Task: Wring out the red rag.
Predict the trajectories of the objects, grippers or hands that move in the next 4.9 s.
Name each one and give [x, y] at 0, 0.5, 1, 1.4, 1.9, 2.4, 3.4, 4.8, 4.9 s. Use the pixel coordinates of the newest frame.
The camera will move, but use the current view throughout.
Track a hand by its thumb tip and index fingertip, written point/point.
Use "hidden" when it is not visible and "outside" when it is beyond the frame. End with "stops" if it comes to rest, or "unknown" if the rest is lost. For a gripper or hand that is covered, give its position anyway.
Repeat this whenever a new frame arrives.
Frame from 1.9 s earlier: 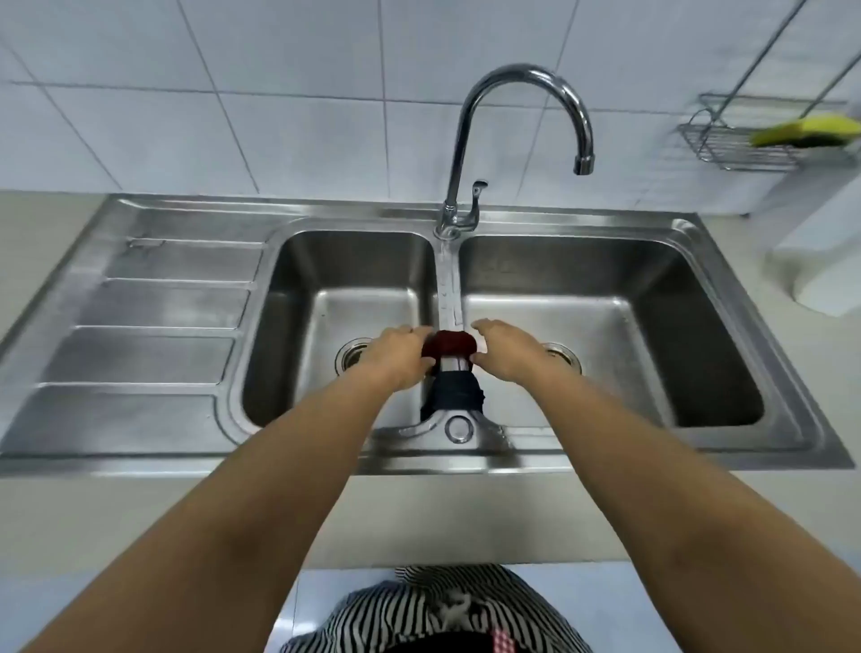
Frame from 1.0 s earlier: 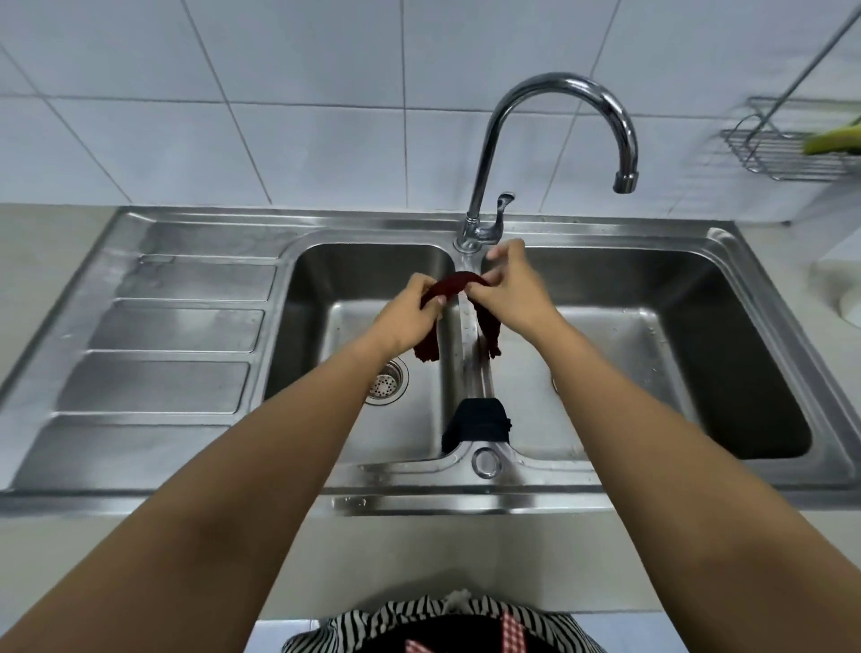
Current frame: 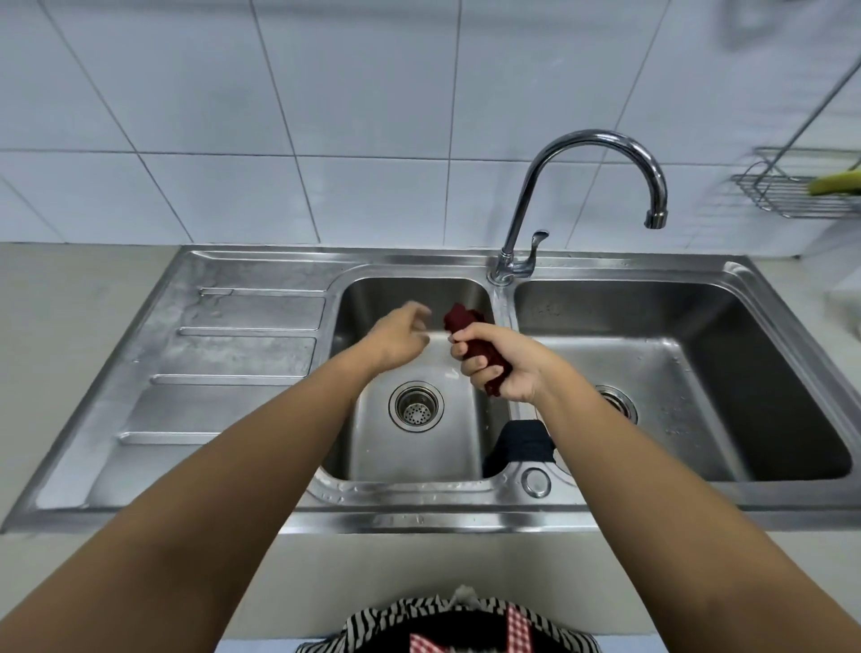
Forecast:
red rag: [476, 349] [457, 337] [452, 343] [452, 335] [447, 317] [450, 313] [450, 325] [427, 324] [424, 326]
left hand: [430, 339]/[438, 310] [417, 311]/[440, 298] [429, 350]/[422, 352] [466, 369]/[441, 363] [455, 347]/[445, 340] [398, 297]/[413, 278] [456, 363]/[441, 351] [403, 306]/[407, 287] [408, 309]/[405, 290]
right hand: [450, 341]/[456, 343] [439, 362]/[452, 366] [460, 355]/[474, 353] [450, 319]/[455, 308] [458, 322]/[467, 303] [431, 338]/[430, 337] [463, 308]/[460, 303] [409, 354]/[414, 355] [408, 371]/[418, 372]

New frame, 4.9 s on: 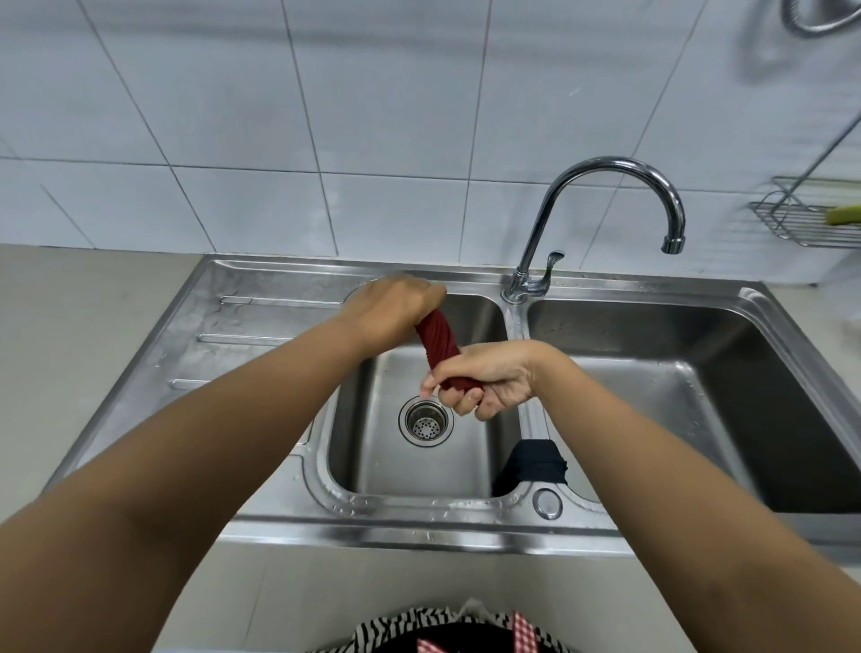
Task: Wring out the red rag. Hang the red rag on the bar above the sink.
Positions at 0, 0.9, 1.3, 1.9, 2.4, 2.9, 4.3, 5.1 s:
red rag: [441, 343] [452, 323] [450, 309] [444, 312] [453, 332] [425, 332] [457, 339] [418, 295]
left hand: [426, 325]/[424, 307] [470, 351]/[443, 353] [468, 328]/[453, 336] [419, 301]/[421, 322] [457, 304]/[449, 284] [420, 269]/[414, 261] [360, 271]/[354, 275] [290, 225]/[282, 235]
right hand: [425, 387]/[435, 388] [457, 309]/[459, 299] [463, 310]/[462, 288] [470, 302]/[476, 309] [454, 273]/[455, 282] [461, 327]/[457, 313] [546, 274]/[547, 277] [532, 231]/[528, 242]

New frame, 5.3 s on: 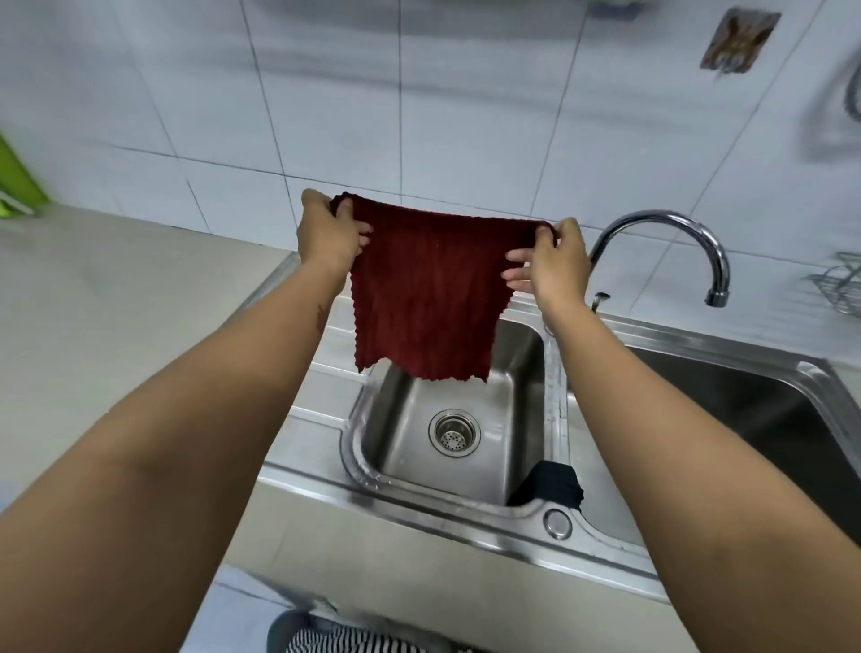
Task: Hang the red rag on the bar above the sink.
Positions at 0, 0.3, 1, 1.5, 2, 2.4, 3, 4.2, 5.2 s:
red rag: [430, 289] [393, 231] [364, 48] [376, 69] [376, 64] [376, 59] [381, 55] [376, 56] [369, 67]
left hand: [340, 200]/[334, 206] [285, 131]/[282, 133] outside outside outside outside [270, 23]/[252, 26] [255, 71]/[247, 75] [278, 146]/[276, 157]
right hand: [544, 230]/[542, 237] [483, 164]/[474, 171] outside outside outside outside [388, 49]/[423, 61] [407, 95]/[409, 107] [421, 171]/[426, 178]

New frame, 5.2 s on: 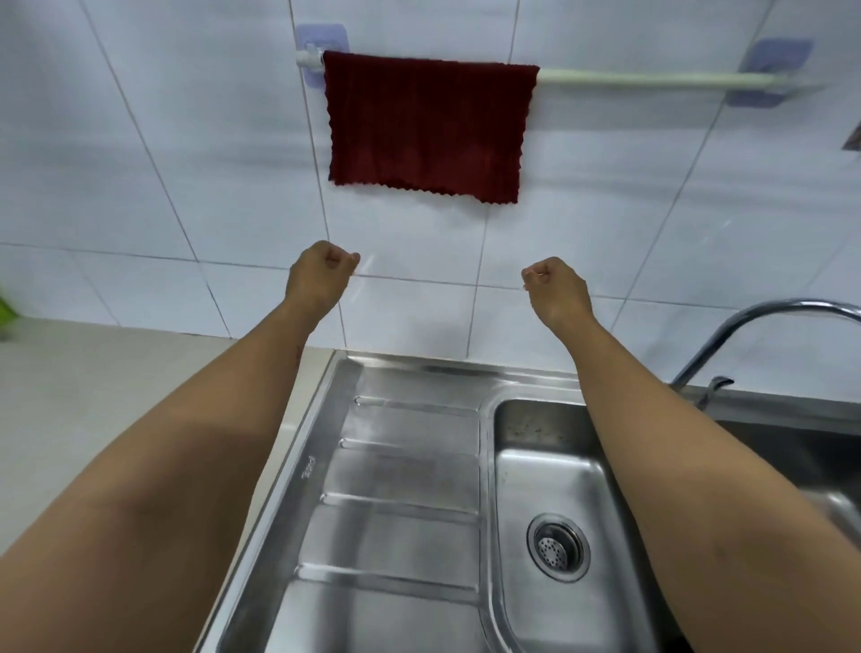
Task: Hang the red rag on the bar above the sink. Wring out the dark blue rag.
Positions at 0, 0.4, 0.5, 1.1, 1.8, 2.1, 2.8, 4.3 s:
dark blue rag: hidden outside outside outside [750, 563] [714, 540] [706, 530] [684, 506]
left hand: [360, 261]/[352, 272] [488, 413]/[471, 411] [528, 457]/[508, 451] outside/[685, 624] [708, 531]/[704, 532] [685, 475]/[695, 478] [611, 499]/[605, 461] [705, 539]/[695, 546]
right hand: [534, 276]/[532, 280] [598, 403]/[596, 398] [629, 441]/[626, 434] outside/[755, 616] [742, 523]/[739, 509] [703, 468]/[743, 471] [659, 516]/[677, 527] [663, 485]/[663, 475]

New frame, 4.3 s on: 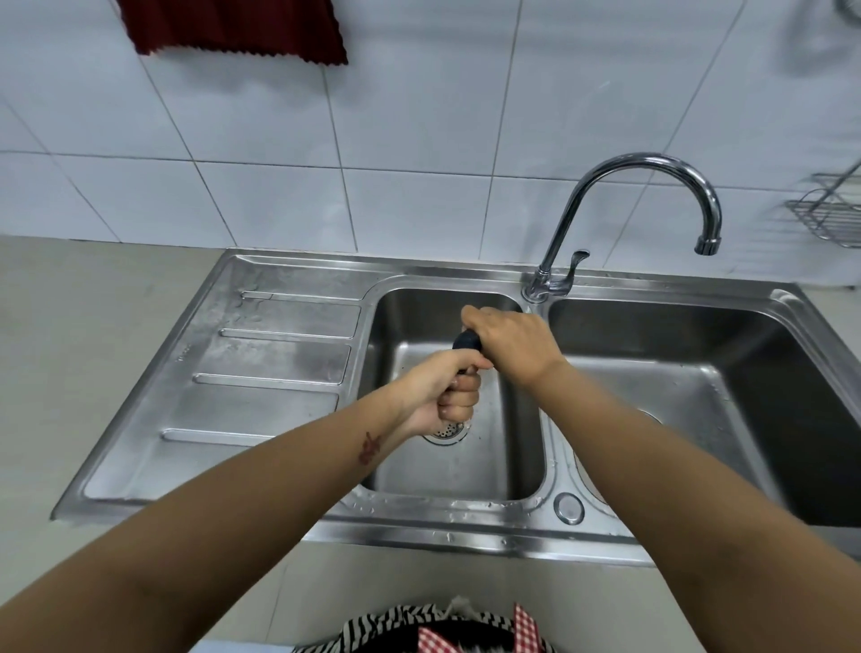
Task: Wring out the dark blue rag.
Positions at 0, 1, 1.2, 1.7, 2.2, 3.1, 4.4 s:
dark blue rag: [467, 342] [447, 324] [441, 335] [460, 370] [477, 333] [461, 340] [470, 336]
left hand: [488, 370]/[468, 373] [412, 305]/[432, 284] [419, 315]/[427, 302] [451, 395]/[447, 393] [489, 368]/[462, 363] [418, 326]/[434, 304] [475, 368]/[461, 358]
right hand: [474, 333]/[475, 325] [429, 350]/[436, 354] [430, 376]/[448, 376] [469, 363]/[475, 357] [482, 331]/[481, 323] [444, 345]/[438, 344] [474, 326]/[475, 318]

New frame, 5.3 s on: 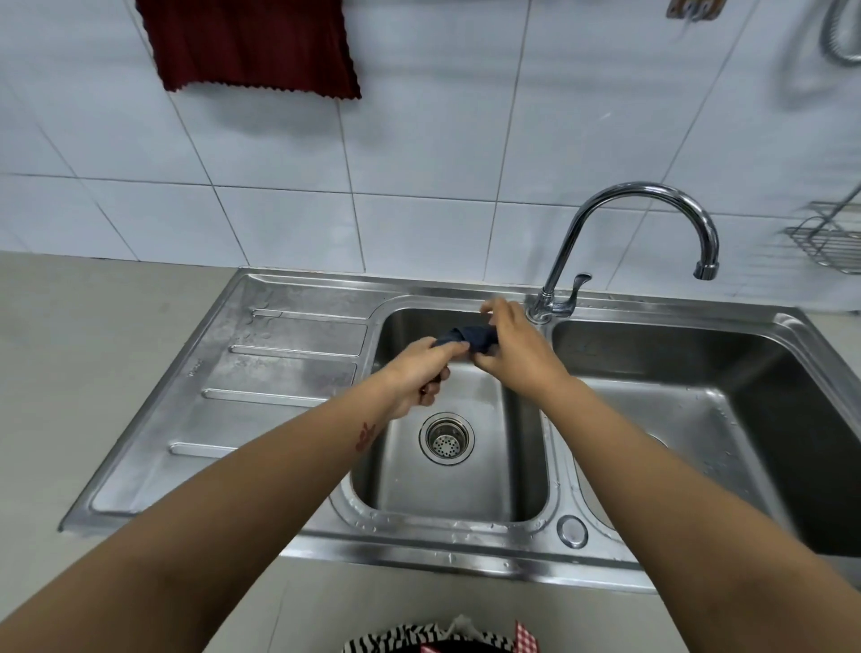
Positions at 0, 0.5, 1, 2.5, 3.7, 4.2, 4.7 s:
dark blue rag: [470, 338] [461, 335] [462, 338] [463, 344] [451, 358] [469, 355] [465, 345]
left hand: [463, 341]/[458, 355] [434, 323]/[443, 339] [444, 328]/[449, 339] [415, 272]/[416, 277] [362, 288]/[362, 292] [383, 303]/[377, 311] [366, 291]/[359, 302]
right hand: [472, 355]/[481, 316] [466, 334]/[471, 319] [468, 329]/[469, 325] [461, 318]/[491, 332] [552, 320]/[548, 322] [563, 306]/[560, 313] [583, 308]/[582, 312]

